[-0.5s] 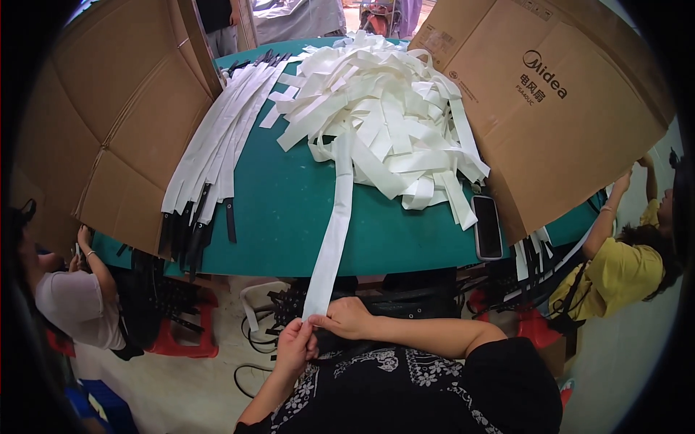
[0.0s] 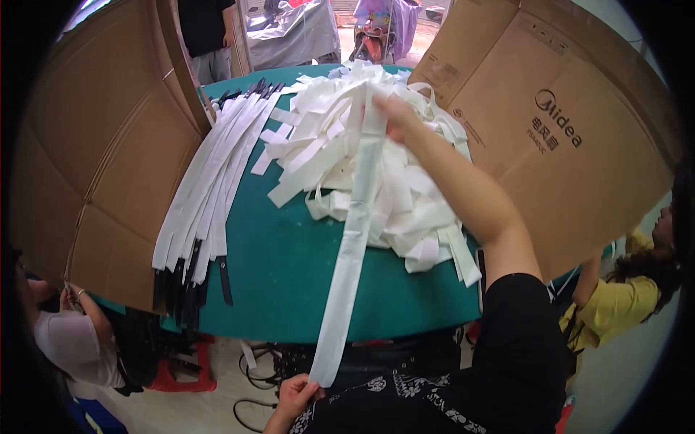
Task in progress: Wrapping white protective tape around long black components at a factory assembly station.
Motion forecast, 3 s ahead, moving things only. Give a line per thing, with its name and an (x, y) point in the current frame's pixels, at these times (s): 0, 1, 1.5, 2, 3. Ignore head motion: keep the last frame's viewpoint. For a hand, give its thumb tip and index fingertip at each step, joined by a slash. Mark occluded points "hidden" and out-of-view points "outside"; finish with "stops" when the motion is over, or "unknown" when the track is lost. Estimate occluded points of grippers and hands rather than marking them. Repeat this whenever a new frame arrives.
white fabric sleeve: (356, 230) (373, 173) (370, 190) (369, 195) (371, 203)
long black strap: hidden (343, 277) (336, 313) (341, 335) hidden
left hand: (315, 381)/(320, 388) (341, 283)/(350, 292) (333, 327)/(345, 336) (339, 324)/(349, 327) (330, 315)/(343, 327)
right hand: (374, 96)/(367, 99) (353, 253)/(360, 262) (340, 291)/(351, 301) (343, 308)/(357, 315) (343, 331)/(359, 332)

